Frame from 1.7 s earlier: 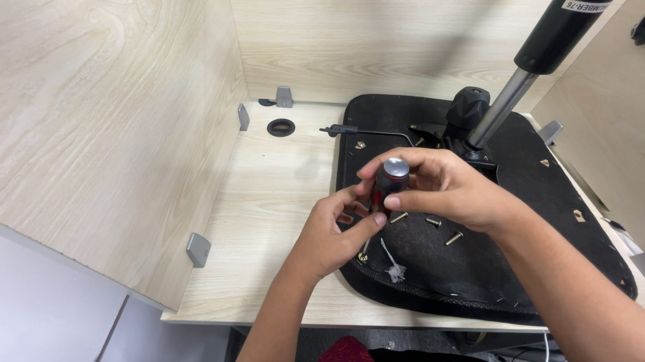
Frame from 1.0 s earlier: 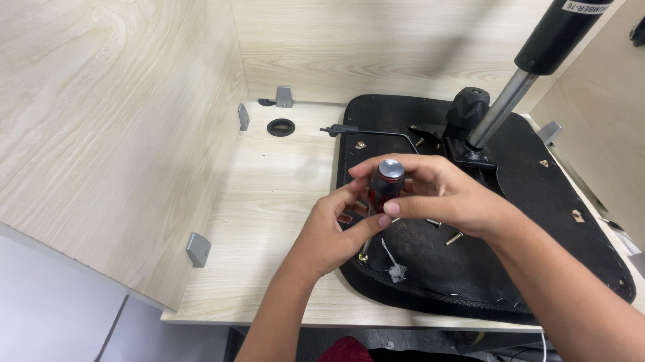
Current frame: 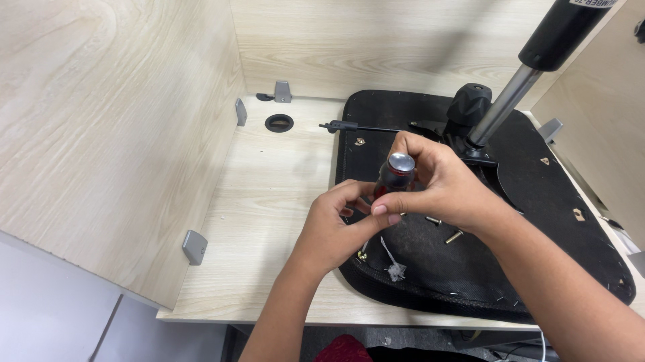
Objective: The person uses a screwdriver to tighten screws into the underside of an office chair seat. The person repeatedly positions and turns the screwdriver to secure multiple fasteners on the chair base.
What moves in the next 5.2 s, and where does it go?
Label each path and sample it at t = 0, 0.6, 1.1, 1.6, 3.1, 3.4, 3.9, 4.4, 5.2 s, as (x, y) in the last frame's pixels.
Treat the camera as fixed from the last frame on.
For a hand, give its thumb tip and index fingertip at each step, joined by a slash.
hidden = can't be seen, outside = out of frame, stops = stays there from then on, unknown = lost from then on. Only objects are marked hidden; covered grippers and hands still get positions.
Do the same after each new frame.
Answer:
left hand: (400, 219)/(388, 196) (403, 213)/(389, 186) (391, 206)/(384, 191) (393, 211)/(381, 186) (396, 222)/(379, 198) (394, 218)/(376, 192) (398, 223)/(380, 202) (392, 213)/(378, 185) (395, 217)/(380, 206)
right hand: (376, 209)/(406, 177) (372, 193)/(406, 170) (379, 194)/(364, 162) (371, 203)/(374, 173) (375, 213)/(384, 186) (373, 210)/(385, 176) (373, 209)/(384, 183) (383, 199)/(357, 167) (378, 201)/(361, 176)

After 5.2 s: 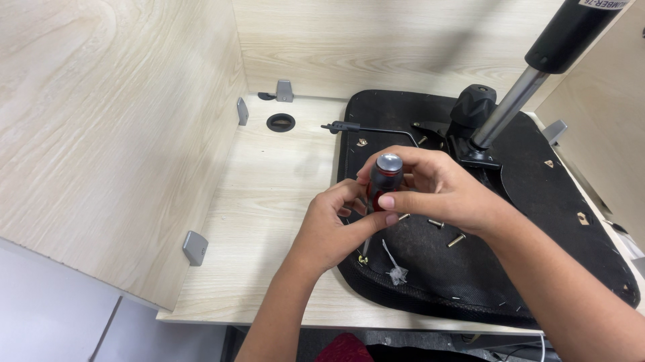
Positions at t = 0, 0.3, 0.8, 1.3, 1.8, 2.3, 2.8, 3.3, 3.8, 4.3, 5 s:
red and black screwdriver: (381, 192) (381, 192) (382, 194) (383, 188) (384, 184) (370, 183) (373, 186) (380, 192) (376, 191) (375, 194) (379, 189)
left hand: (398, 221)/(382, 210) (392, 218)/(377, 193) (392, 221)/(381, 202) (383, 206)/(382, 192) (384, 209)/(381, 189) (368, 203)/(376, 190) (386, 214)/(375, 190) (384, 214)/(378, 195) (379, 209)/(374, 185) (387, 220)/(373, 196) (394, 216)/(379, 183)
right hand: (380, 205)/(363, 179) (380, 199)/(360, 168) (384, 199)/(365, 166) (377, 193)/(384, 169) (374, 187)/(392, 164) (377, 182)/(366, 158) (373, 198)/(371, 163) (379, 206)/(380, 179) (379, 201)/(360, 168) (382, 207)/(369, 178) (371, 204)/(381, 165)

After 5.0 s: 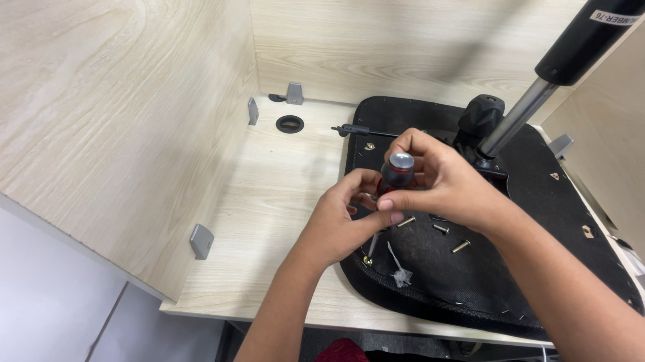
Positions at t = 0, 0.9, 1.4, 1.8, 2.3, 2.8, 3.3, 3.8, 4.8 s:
left hand: (403, 218)/(389, 185) (396, 216)/(390, 188) (404, 224)/(386, 201) (398, 220)/(388, 199) (402, 218)/(388, 194) (392, 210)/(380, 175) (396, 218)/(381, 188) (399, 221)/(388, 194) (395, 219)/(384, 195)
right hand: (382, 205)/(393, 168) (399, 198)/(375, 166) (383, 217)/(409, 179) (380, 212)/(384, 177) (379, 203)/(394, 168) (390, 192)/(369, 158) (387, 195)/(361, 165) (385, 208)/(381, 177) (387, 202)/(375, 180)

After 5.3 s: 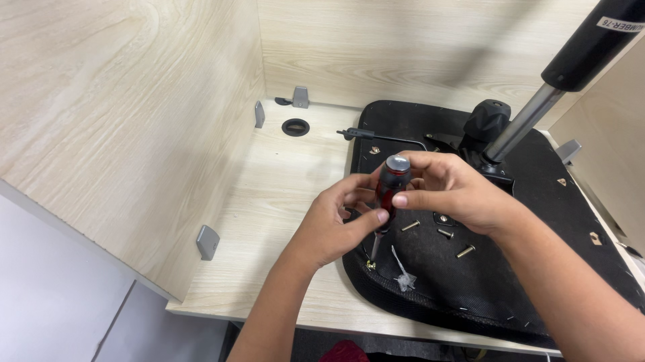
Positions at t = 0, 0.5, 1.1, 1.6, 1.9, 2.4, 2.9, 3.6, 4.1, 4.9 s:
red and black screwdriver: (389, 194) (387, 197) (394, 200) (395, 203) (392, 199) (389, 204) (396, 206) (395, 203) (390, 197) (378, 186)
left hand: (388, 218)/(384, 187) (393, 223)/(386, 211) (397, 226)/(390, 204) (401, 229)/(391, 204) (393, 223)/(387, 210) (397, 234)/(389, 212) (401, 234)/(395, 218) (400, 235)/(392, 215) (397, 225)/(392, 208) (377, 209)/(373, 181)
right hand: (398, 204)/(380, 184) (393, 207)/(371, 183) (396, 209)/(373, 183) (386, 224)/(379, 193) (395, 208)/(373, 185) (397, 215)/(374, 194) (402, 226)/(392, 195) (398, 223)/(376, 199) (390, 215)/(377, 188) (442, 190)/(438, 193)

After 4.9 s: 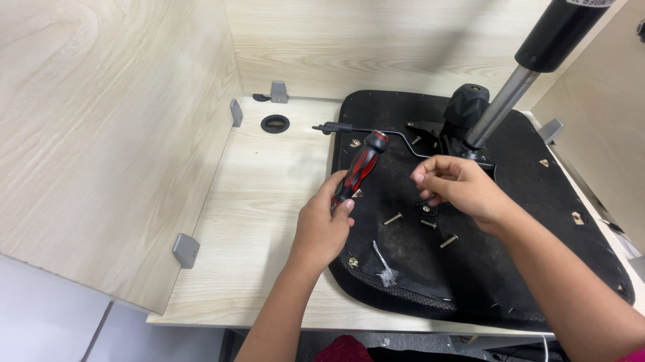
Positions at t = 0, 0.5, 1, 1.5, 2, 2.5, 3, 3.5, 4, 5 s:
red and black screwdriver: (353, 179) (360, 194) (357, 195) (334, 182) (328, 175) (329, 174) (332, 173) (335, 174) (349, 168) (409, 127)
short silver screw: (428, 223) (428, 223) (429, 223) (403, 190) (367, 183) (358, 192) (356, 191) (354, 191) (356, 184) (359, 189)
left hand: (352, 203)/(348, 175) (354, 216)/(346, 186) (352, 210)/(342, 195) (337, 193)/(330, 187) (330, 190)/(327, 174) (329, 191)/(330, 175) (332, 191)/(333, 173) (334, 193)/(334, 175) (352, 185)/(347, 166) (354, 194)/(353, 173)
right hand: (418, 178)/(415, 182) (437, 218)/(444, 212) (430, 231)/(423, 222) (410, 193)/(402, 191) (373, 180)/(368, 181) (364, 192)/(362, 192) (361, 194)/(362, 193) (359, 191)/(359, 190) (382, 152)/(365, 132) (429, 84)/(426, 92)

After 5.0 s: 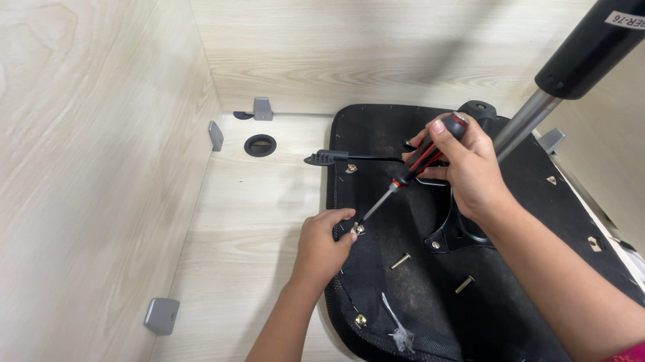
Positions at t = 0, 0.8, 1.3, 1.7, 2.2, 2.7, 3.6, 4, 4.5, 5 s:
red and black screwdriver: (415, 166) (413, 164) (405, 168) (396, 169) (379, 180) (384, 194) (387, 187) (376, 186) (372, 183) (371, 185)
left hand: (354, 236)/(352, 211) (366, 238)/(360, 226) (367, 237)/(362, 226) (365, 237)/(362, 227) (362, 235)/(360, 227) (359, 235)/(360, 226) (397, 200)/(379, 189) (398, 213)/(369, 182) (384, 195)/(365, 184) (384, 203)/(365, 189)
right hand: (437, 120)/(432, 127) (431, 119)/(426, 124) (419, 126)/(417, 127) (401, 140)/(400, 131) (370, 181)/(371, 138) (371, 201)/(374, 172) (384, 179)/(381, 134) (366, 195)/(372, 165) (381, 193)/(365, 150) (363, 197)/(380, 167)

